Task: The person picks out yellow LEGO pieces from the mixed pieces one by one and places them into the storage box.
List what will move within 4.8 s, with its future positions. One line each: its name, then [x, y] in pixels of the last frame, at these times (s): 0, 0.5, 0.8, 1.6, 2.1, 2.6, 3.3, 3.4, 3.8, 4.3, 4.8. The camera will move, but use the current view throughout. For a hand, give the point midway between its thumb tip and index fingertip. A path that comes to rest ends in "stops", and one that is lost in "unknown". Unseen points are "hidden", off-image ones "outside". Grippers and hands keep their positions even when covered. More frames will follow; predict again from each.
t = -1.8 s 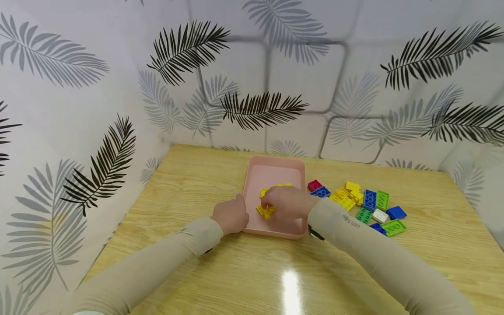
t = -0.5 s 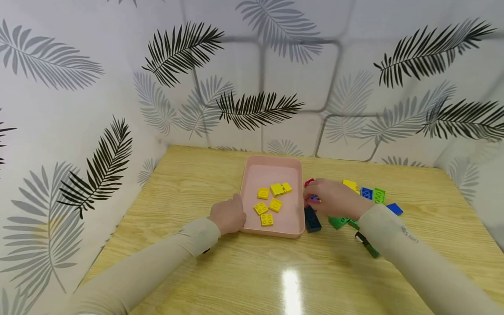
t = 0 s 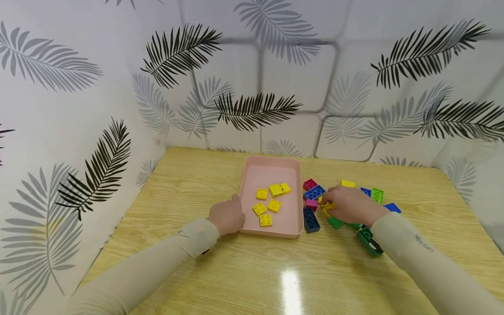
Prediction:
yellow square LEGO brick: [327, 208] [325, 209] [324, 209] [324, 209] [323, 209] [308, 201] [282, 203] [280, 204] [278, 212] [282, 218] [283, 218]
right hand: [320, 206] [318, 208] [318, 209] [318, 211] [317, 208] [302, 200] [277, 205] [277, 207] [275, 212] [277, 212] [299, 200]

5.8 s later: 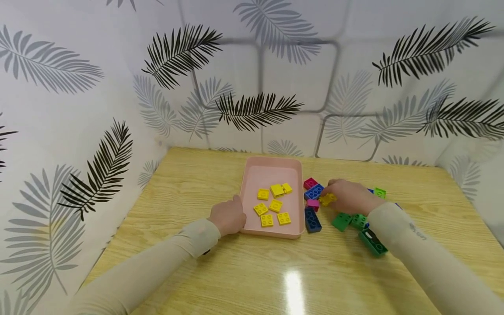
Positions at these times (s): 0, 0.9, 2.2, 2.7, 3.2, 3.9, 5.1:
yellow square LEGO brick: [327, 199] [323, 202] [304, 189] [289, 189] [285, 194] [292, 204] [292, 204]
right hand: [321, 199] [315, 202] [298, 190] [286, 190] [282, 195] [302, 188] [322, 198]

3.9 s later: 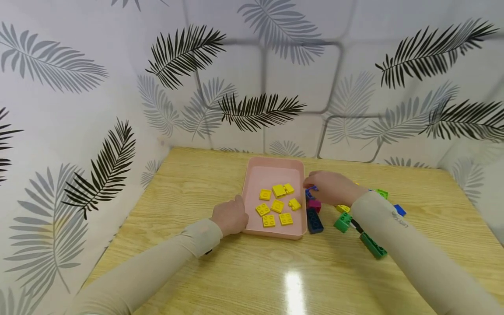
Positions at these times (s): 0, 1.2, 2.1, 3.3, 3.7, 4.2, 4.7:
yellow square LEGO brick: hidden [330, 199] [329, 201] [277, 184] [259, 187] [252, 194] [256, 200]
right hand: [304, 189] [324, 199] [322, 200] [274, 187] [258, 191] [250, 197] [258, 196]

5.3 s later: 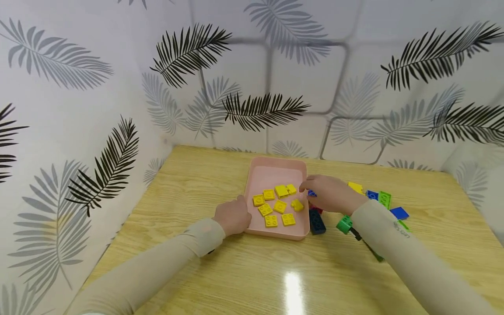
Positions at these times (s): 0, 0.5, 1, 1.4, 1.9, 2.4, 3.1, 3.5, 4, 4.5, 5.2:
yellow rectangular LEGO brick: [349, 206] [349, 206] [349, 206] [345, 205] [344, 205] [345, 205] [344, 201] [323, 201] [297, 211] [294, 221] [291, 222]
right hand: [300, 193] [328, 199] [335, 203] [334, 202] [334, 204] [336, 204] [333, 198] [314, 201] [289, 214] [288, 223] [286, 220]

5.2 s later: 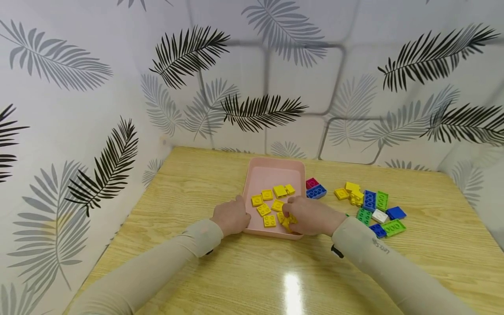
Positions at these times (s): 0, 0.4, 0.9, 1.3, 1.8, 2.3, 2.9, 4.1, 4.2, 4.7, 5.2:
small yellow LEGO brick: [356, 197] [356, 197] [356, 197] [356, 197] [355, 197] [355, 197] [341, 191] [294, 206] stops
right hand: [285, 220] [286, 222] [286, 216] [308, 202] [340, 192] [346, 194] [330, 191] [286, 205] [287, 205] [294, 200] [324, 191]

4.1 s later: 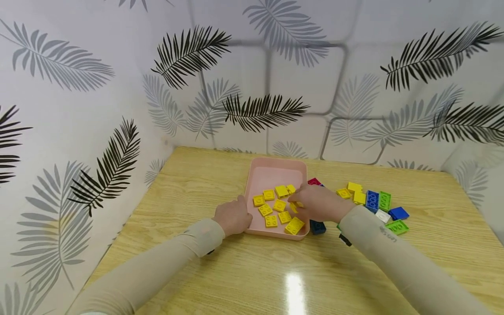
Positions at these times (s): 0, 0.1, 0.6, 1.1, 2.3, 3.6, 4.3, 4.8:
yellow square LEGO brick: [344, 193] [344, 193] [344, 193] [344, 193] [342, 193] [301, 185] [296, 194] [295, 194]
right hand: [288, 205] [289, 205] [295, 200] [326, 191] [334, 193] [294, 188] [296, 192] [293, 193]

